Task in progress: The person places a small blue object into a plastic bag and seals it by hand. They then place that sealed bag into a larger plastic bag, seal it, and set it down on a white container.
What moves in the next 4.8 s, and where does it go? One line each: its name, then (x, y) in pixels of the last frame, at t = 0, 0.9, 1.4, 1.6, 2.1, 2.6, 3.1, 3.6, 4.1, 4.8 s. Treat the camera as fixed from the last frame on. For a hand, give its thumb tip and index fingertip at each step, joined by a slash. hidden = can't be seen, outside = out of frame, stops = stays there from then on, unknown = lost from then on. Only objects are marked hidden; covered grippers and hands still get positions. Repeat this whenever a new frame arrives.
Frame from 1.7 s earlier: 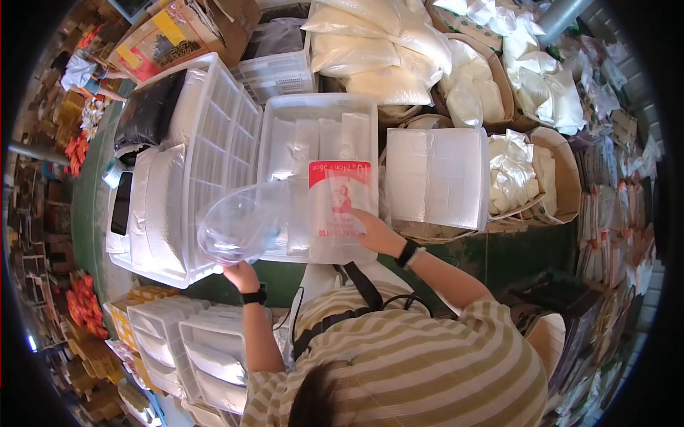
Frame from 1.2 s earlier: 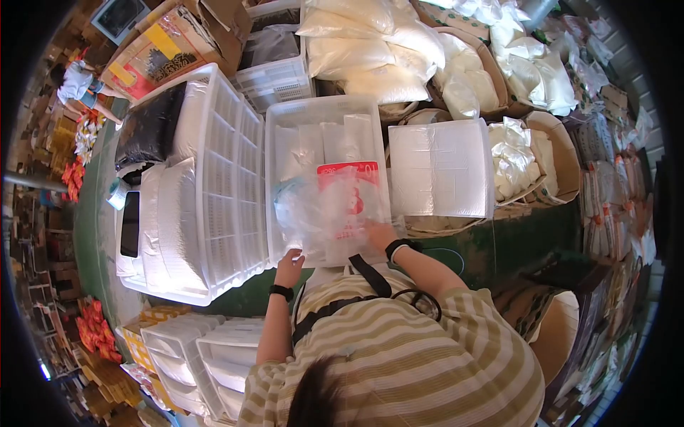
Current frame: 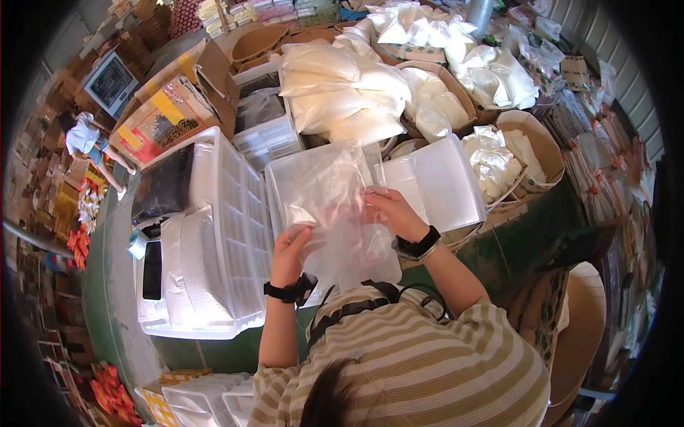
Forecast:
small clear plastic bag: (329, 203) (324, 203) (334, 206) (337, 209) (335, 209) (338, 219) (342, 225) (337, 216) (349, 244) (345, 242)
left hand: (308, 232)/(310, 224) (307, 238)/(305, 233) (303, 230)/(287, 215) (313, 235)/(300, 216) (318, 236)/(311, 217) (311, 237)/(305, 221) (314, 245)/(308, 234) (336, 232)/(335, 231) (317, 248)/(321, 244) (346, 259)/(345, 255)
right hand: (369, 198)/(359, 191) (368, 202)/(358, 200) (379, 207)/(368, 188) (382, 199)/(378, 175) (371, 218)/(361, 192) (370, 222)/(363, 202) (369, 224)/(368, 216) (358, 229)/(356, 209) (364, 229)/(358, 227) (359, 244)/(357, 233)

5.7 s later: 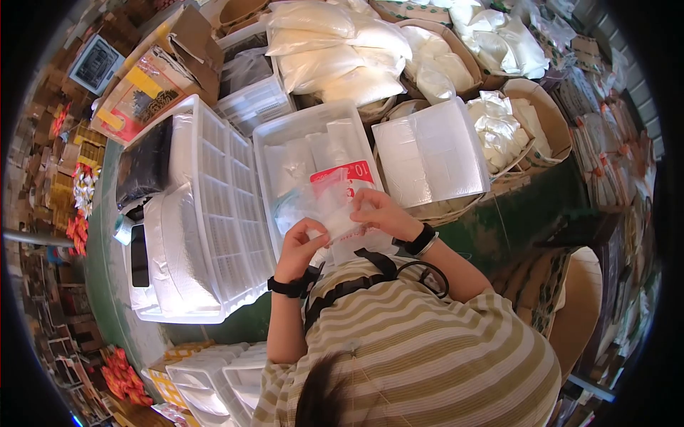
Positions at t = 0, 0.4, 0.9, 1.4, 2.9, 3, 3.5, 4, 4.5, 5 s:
large clear zip bag with blue item: (293, 209) (293, 209) (293, 209) (307, 221) (277, 222) (252, 219) (264, 202) (266, 195) (280, 188) (286, 188)
small clear plastic bag: (339, 221) (357, 218) (394, 217) (335, 209) hidden hidden hidden hidden hidden hidden
left hand: (323, 237)/(321, 226) (340, 228)/(336, 217) (341, 215)/(327, 202) (331, 221)/(329, 220) (246, 225)/(240, 219) (230, 222)/(222, 214) (215, 178)/(227, 177) (214, 226)/(207, 182) (271, 214)/(269, 206) (265, 202)/(266, 200)
right hand: (354, 216)/(351, 209) (371, 218)/(367, 207) (408, 221)/(408, 214) (348, 215)/(347, 203) (341, 176)/(339, 172) (338, 163)/(333, 160) (345, 155)/(323, 120) (300, 142)/(296, 159) (319, 148)/(311, 147) (330, 167)/(328, 168)

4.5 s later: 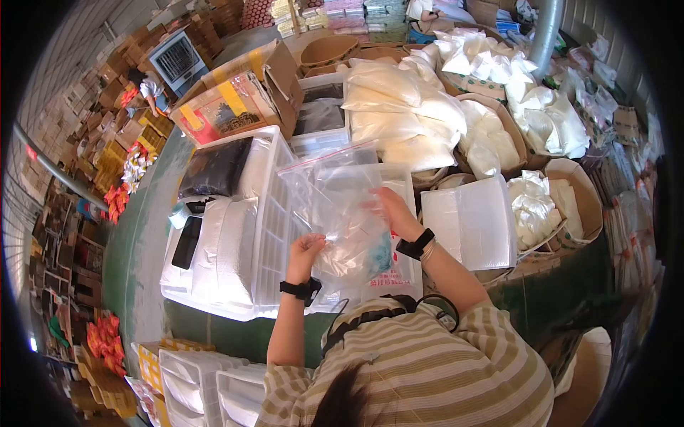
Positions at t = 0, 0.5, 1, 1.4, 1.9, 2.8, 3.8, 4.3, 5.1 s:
large clear zip bag with blue item: (342, 219) (347, 223) (354, 225) (359, 239) (363, 236) (365, 235) (369, 242) (371, 244) (373, 246)
left hand: (322, 243)/(322, 236) (321, 231)/(322, 230) (319, 222)/(325, 222) (326, 219)/(333, 220) (322, 219)/(324, 215) (314, 219)/(314, 217) (328, 228)/(326, 225) (323, 226)/(321, 225) (328, 230)/(326, 230)
right hand: (376, 198)/(369, 196) (380, 216)/(378, 217) (388, 210)/(383, 212) (394, 209)/(387, 216) (402, 204)/(395, 209) (411, 206)/(404, 213) (409, 210)/(402, 216) (408, 213)/(401, 217) (406, 215)/(399, 219)

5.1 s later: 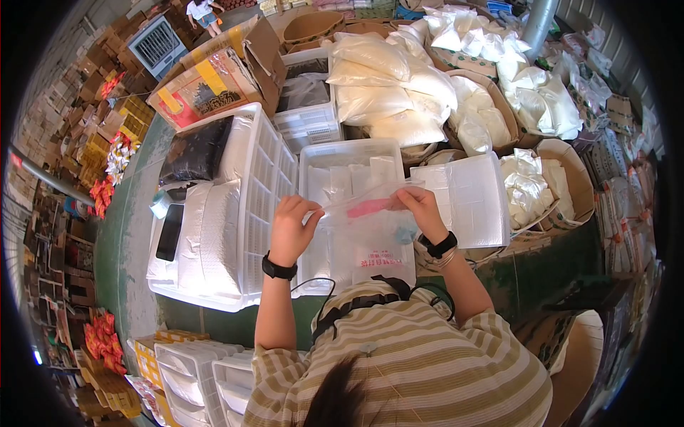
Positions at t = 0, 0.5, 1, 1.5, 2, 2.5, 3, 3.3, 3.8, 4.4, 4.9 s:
left hand: (316, 212)/(314, 212) (323, 212)/(321, 211) (327, 210)/(324, 209) (334, 210)/(330, 210) (340, 208)/(337, 210) (350, 210)/(348, 210) (360, 214)/(357, 214) (362, 214)/(360, 214) (365, 211)/(362, 210) (351, 204)/(349, 202) (303, 205)/(302, 201)
right hand: (399, 193)/(392, 198) (397, 196)/(390, 200) (394, 200)/(386, 203) (391, 201)/(383, 206) (385, 204)/(376, 210) (377, 209)/(373, 205) (371, 215)/(370, 210) (372, 216)/(371, 213) (382, 207)/(381, 207) (399, 196)/(399, 197) (422, 184)/(420, 185)

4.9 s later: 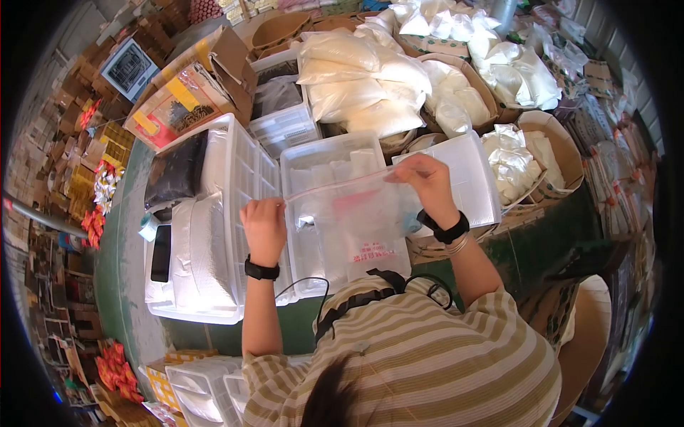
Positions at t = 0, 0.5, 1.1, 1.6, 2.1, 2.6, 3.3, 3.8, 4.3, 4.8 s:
large clear zip bag with blue item: (351, 216) (346, 207) (350, 228) (350, 236) (358, 230) (357, 229) (354, 227) (354, 225) (354, 185) (353, 186)
left hand: (283, 209)/(281, 205) (325, 212)/(332, 214) (331, 229)/(337, 237) (333, 246)/(322, 245) (366, 228)/(360, 211) (368, 227)/(362, 210) (369, 223)/(365, 207) (370, 217)/(366, 204) (367, 176)/(363, 174) (350, 158)/(348, 156)
right hand: (397, 172)/(396, 173) (379, 212)/(368, 188) (372, 224)/(377, 229) (373, 235)/(380, 245) (375, 229)/(382, 241) (377, 211)/(380, 213) (372, 208)/(374, 209) (373, 209)/(375, 209) (380, 177)/(381, 175) (386, 147)/(386, 145)

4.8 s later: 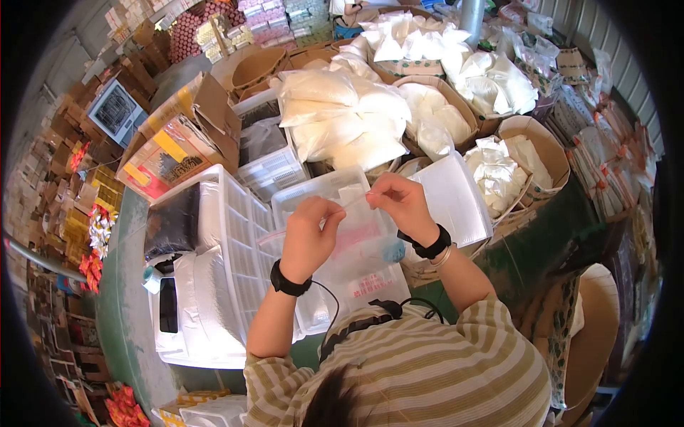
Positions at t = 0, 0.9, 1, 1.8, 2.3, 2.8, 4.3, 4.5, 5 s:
large clear zip bag with blue item: (344, 240) (343, 247) (345, 250) (348, 263) (346, 276) (343, 272) (350, 245) (350, 276) (353, 286)
left hand: (339, 214)/(336, 213) (335, 224)/(331, 220) (336, 225)/(331, 222) (345, 242)/(342, 240) (349, 250)/(347, 247) (343, 250)/(337, 248) (346, 258)/(348, 257) (337, 262)/(331, 241) (347, 314)/(342, 306)
right hand: (371, 199)/(371, 197) (375, 206)/(376, 203) (375, 209)/(376, 206) (368, 229)/(368, 226) (361, 247)/(360, 243) (359, 243)/(360, 238) (367, 263)/(346, 223) (360, 278)/(348, 258) (364, 280)/(361, 275)

